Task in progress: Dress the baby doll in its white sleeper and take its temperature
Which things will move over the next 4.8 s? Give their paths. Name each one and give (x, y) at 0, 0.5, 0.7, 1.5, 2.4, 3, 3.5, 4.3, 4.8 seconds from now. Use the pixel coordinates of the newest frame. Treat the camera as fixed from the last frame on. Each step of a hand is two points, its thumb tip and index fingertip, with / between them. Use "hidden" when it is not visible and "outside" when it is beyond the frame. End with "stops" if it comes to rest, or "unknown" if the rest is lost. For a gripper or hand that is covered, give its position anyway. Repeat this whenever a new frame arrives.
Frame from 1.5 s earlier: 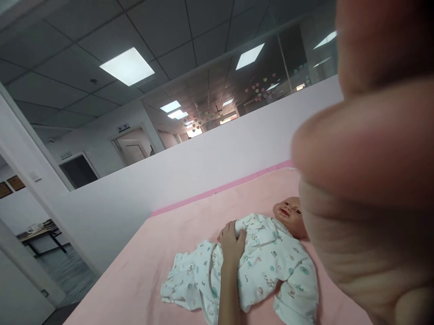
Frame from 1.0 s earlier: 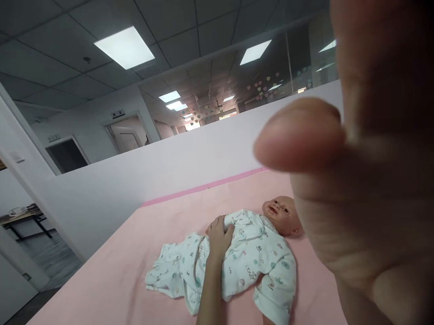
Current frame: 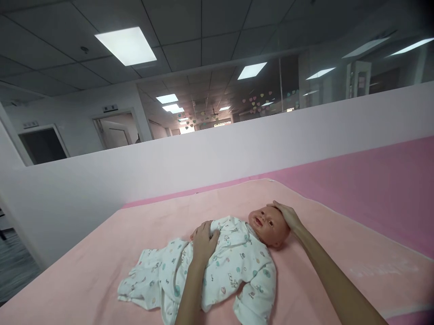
left hand: (215, 231)/(215, 223) (216, 230)/(216, 224) (216, 230)/(216, 224) (216, 229)/(216, 224) (216, 230)/(215, 223) (215, 229)/(214, 223) (241, 241)/(242, 235) (226, 222)/(231, 223) (238, 234)/(241, 232)
right hand: (272, 203)/(268, 208) (274, 209)/(268, 210) (274, 208)/(266, 207) (273, 207)/(267, 205) (272, 209)/(267, 211) (274, 207)/(269, 206) (270, 220)/(266, 217) (234, 226)/(231, 229) (265, 204)/(261, 203)

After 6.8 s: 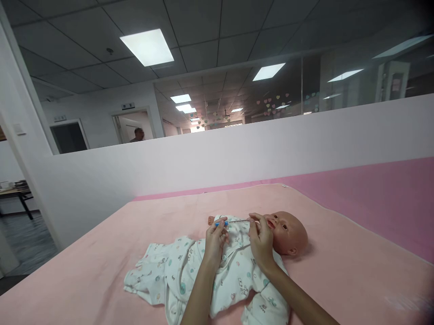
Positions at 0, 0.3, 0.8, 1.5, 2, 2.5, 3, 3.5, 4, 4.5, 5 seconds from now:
thin clear thermometer with blue cap: (236, 221) (236, 221) (236, 220) (243, 217) (267, 237) (295, 262) (328, 292) stops
left hand: (222, 221)/(226, 218) (223, 220)/(227, 219) (223, 220)/(225, 217) (222, 220)/(223, 218) (224, 221)/(224, 217) (260, 248)/(264, 237) (249, 240)/(257, 235) (253, 239)/(254, 231) (254, 239)/(256, 232) (252, 238)/(256, 232) (248, 238)/(251, 239)
right hand: (252, 221)/(249, 216) (253, 221)/(249, 216) (251, 220)/(248, 216) (266, 217)/(264, 213) unknown

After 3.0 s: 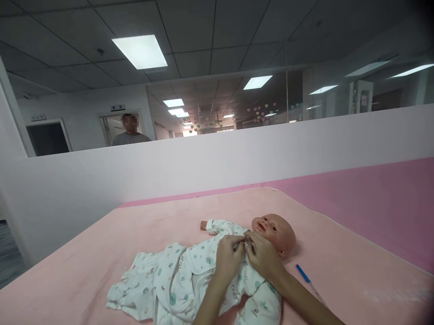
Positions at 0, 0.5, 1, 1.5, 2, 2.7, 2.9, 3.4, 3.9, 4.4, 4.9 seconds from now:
left hand: (241, 242)/(248, 237) (244, 241)/(245, 233) (244, 241)/(247, 234) (243, 240)/(247, 234) (240, 240)/(242, 241) (239, 240)/(243, 240) (239, 240)/(243, 240) (242, 237)/(245, 240) (240, 240)/(244, 237) (241, 244)/(245, 239) (231, 252)/(232, 242)
right hand: (250, 242)/(242, 237) (252, 239)/(247, 234) (249, 241)/(244, 237) (248, 239)/(242, 235) (247, 240)/(242, 235) (250, 243)/(247, 245) (248, 244)/(244, 243) (249, 241)/(245, 244) (249, 243)/(250, 251) (249, 244)/(245, 246) (238, 251)/(231, 248)

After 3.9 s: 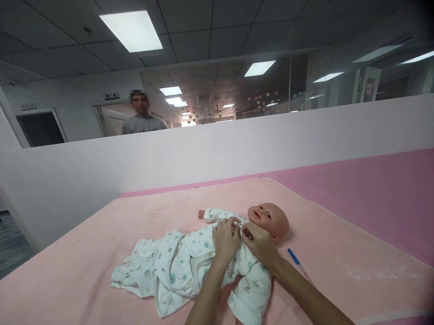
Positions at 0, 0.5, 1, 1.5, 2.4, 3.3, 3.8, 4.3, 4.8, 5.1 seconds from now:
left hand: (237, 227)/(241, 225) (238, 232)/(241, 227) (228, 238)/(229, 229) (227, 238)/(229, 232) (225, 235)/(226, 233) (227, 235)/(228, 231) (221, 251)/(219, 242) (213, 256)/(213, 248) (212, 255)/(214, 250) (210, 252)/(212, 252)
right hand: (245, 230)/(246, 237) (246, 232)/(241, 233) (234, 238)/(228, 235) (233, 235)/(232, 237) (233, 233)/(230, 235) (230, 237)/(229, 236) (231, 238)/(228, 237) (216, 247)/(215, 246) stops

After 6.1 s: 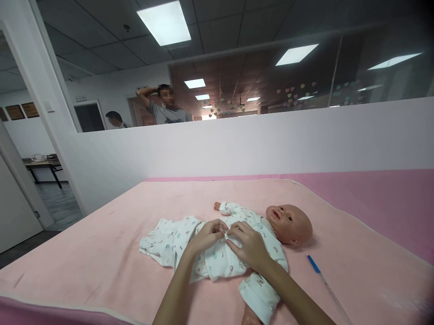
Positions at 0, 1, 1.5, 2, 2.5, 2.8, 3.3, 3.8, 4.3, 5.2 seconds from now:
thin clear thermometer with blue cap: (325, 281) (325, 281) (325, 281) (276, 242) (239, 214) (239, 214) (240, 218) (255, 219) (298, 200) (315, 267)
left hand: (223, 236)/(228, 231) (226, 236)/(229, 236) (230, 238)/(229, 237) (230, 236)/(230, 236) (221, 213)/(225, 213) (222, 214)/(227, 215) (224, 216)/(230, 217) (211, 208)/(226, 214) (218, 212)/(226, 217) (225, 217)/(231, 223)

